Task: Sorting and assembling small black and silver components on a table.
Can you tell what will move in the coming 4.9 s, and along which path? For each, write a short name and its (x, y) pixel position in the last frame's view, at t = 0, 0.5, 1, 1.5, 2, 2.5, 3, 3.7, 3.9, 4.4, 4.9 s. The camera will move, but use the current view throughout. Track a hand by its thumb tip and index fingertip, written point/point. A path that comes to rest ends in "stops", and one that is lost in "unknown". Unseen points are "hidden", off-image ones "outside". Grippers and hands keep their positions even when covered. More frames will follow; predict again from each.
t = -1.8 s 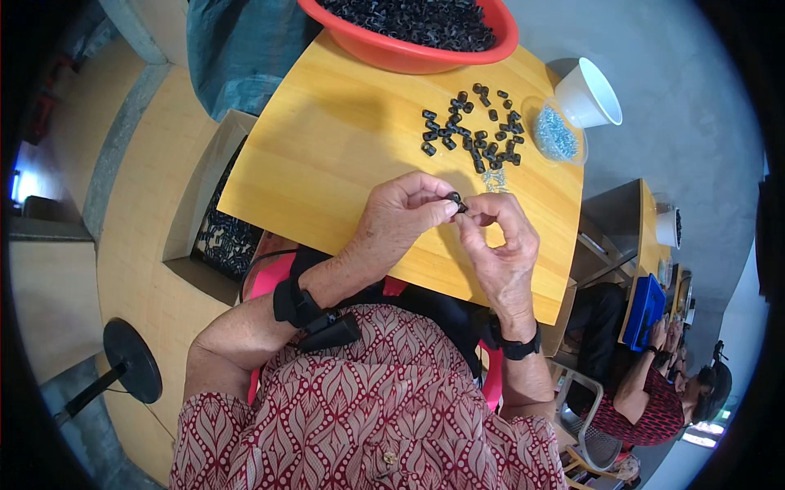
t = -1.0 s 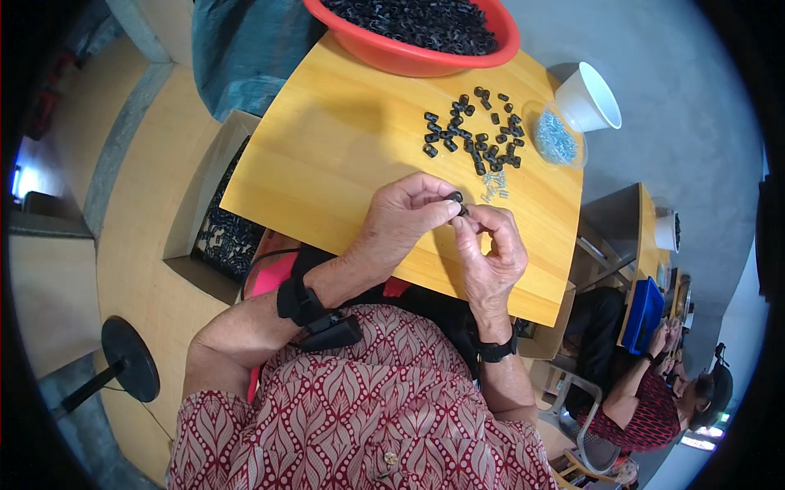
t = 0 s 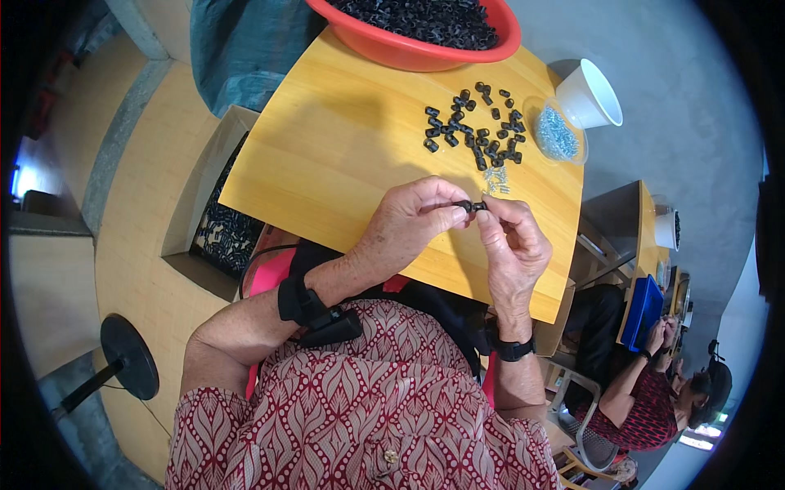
left hand: (459, 215)/(465, 205) (458, 218)/(463, 207) (456, 221)/(461, 210) (457, 224)/(463, 216) (459, 227)/(465, 219) (456, 223)/(461, 220) (456, 212)/(464, 209) (453, 221)/(458, 217) stops
right hand: (479, 216)/(484, 204) (478, 218)/(483, 207) (475, 220)/(479, 212) (474, 225)/(477, 214) (478, 230)/(480, 219) (469, 236)/(479, 221) (453, 227)/(472, 208) (463, 234)/(472, 220) (470, 230)/(473, 224) (452, 232)/(468, 218) (455, 229)/(472, 217)

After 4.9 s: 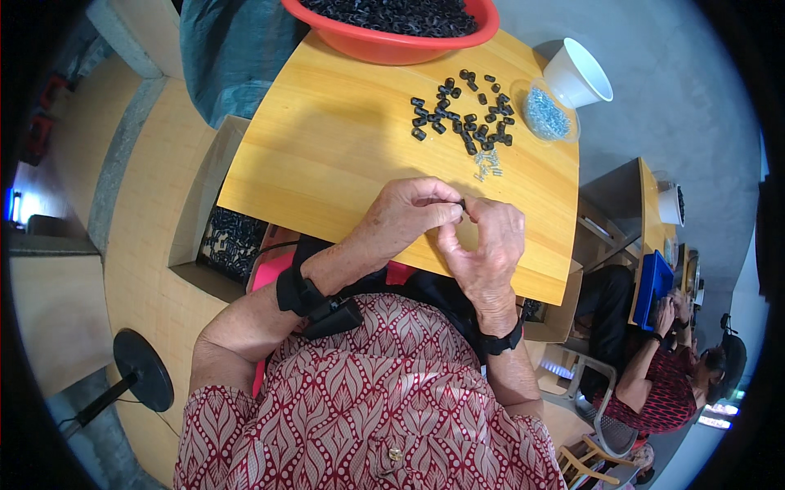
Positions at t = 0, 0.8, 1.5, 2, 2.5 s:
left hand: (453, 209)/(458, 209) (454, 220)/(457, 221) (453, 209)/(461, 212) (453, 208)/(459, 213) (449, 207)/(459, 189)

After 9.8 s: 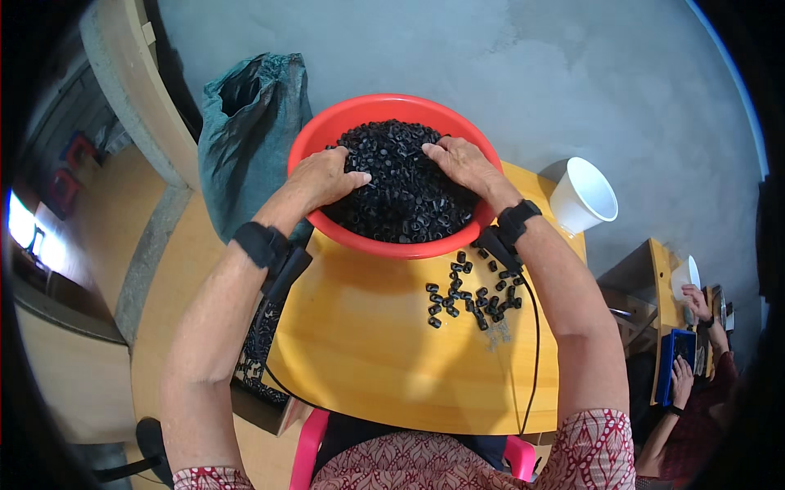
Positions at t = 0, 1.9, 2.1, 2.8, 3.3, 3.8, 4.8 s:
handful of black plastic components: hidden (423, 155) (470, 159) (500, 269) (487, 271) (486, 277) (494, 278)
left hand: (364, 172)/(345, 148) (411, 112)/(417, 110) (461, 111)/(467, 109) (495, 230)/(497, 224) (483, 238)/(485, 230) (487, 243)/(488, 231) (494, 263)/(503, 235)
right hand: (425, 149)/(435, 151) (438, 115)/(420, 121) (488, 118)/(469, 123) (518, 237)/(502, 232) (502, 242)/(490, 235) (498, 244)/(494, 235) (545, 253)/(540, 242)

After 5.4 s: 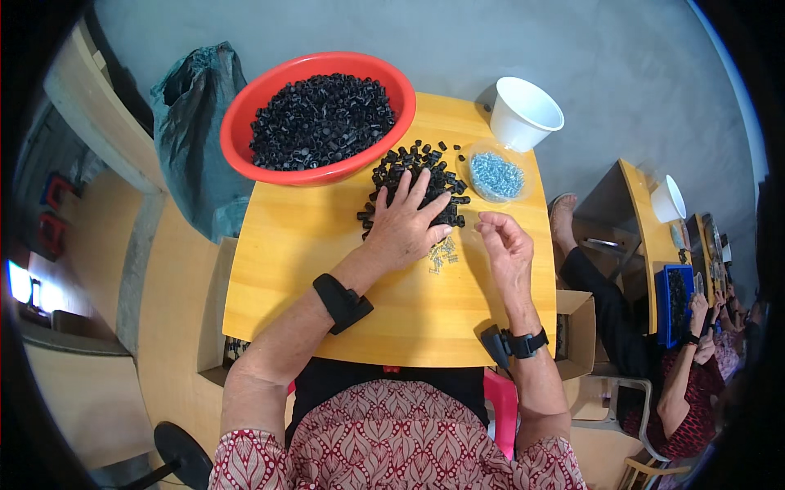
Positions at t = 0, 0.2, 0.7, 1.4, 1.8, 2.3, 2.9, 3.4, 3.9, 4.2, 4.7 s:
left hand: (443, 229)/(443, 194) (442, 229)/(439, 193) (439, 224)/(433, 184) (396, 244)/(387, 200) (404, 267)/(410, 229) (409, 274)/(415, 234) (418, 276)/(424, 239) (412, 275)/(419, 243) (383, 303)/(390, 292) (384, 306)/(394, 299) (392, 293)/(400, 286)
right hand: (486, 224)/(481, 216) (480, 239)/(475, 231) (488, 254)/(483, 249) (466, 242)/(463, 232) (445, 220)/(444, 212) (466, 244)/(462, 233) (464, 239)/(461, 229) (460, 245)/(459, 240) (450, 244)/(450, 241) (439, 238)/(441, 234) (410, 287)/(412, 273)

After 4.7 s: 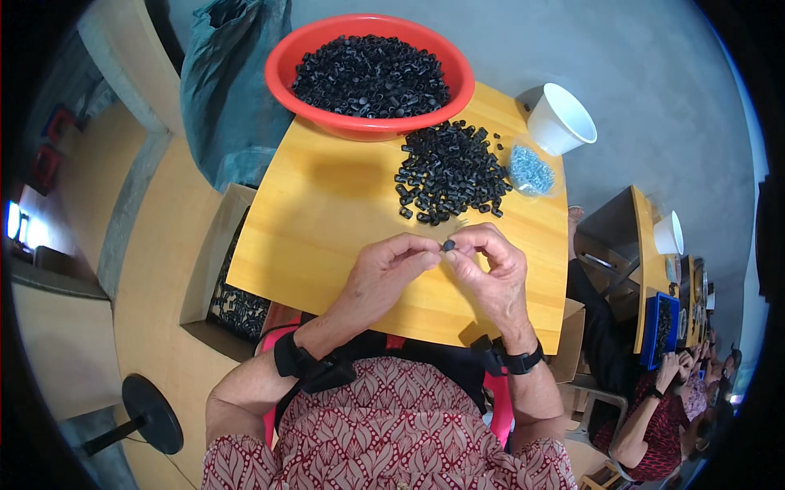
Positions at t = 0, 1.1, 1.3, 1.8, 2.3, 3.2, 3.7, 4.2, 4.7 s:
small black plastic component: (448, 245) (430, 278) (424, 272) (419, 268) (404, 255) (397, 249) (396, 249) (396, 249) (405, 260)
left hand: (431, 259)/(437, 255) (422, 278)/(429, 276) (416, 275)/(426, 273) (414, 272)/(420, 270) (398, 258)/(404, 254) (391, 251)/(398, 249) (391, 251)/(397, 249) (390, 251)/(397, 250) (397, 261)/(405, 261)
right hand: (449, 256)/(454, 243) (431, 291)/(437, 280) (426, 287)/(432, 277) (430, 274)/(434, 256) (406, 236)/(435, 195) (461, 231)/(471, 205) (448, 248)/(470, 213) (469, 239)/(484, 212) (469, 238)/(470, 227)

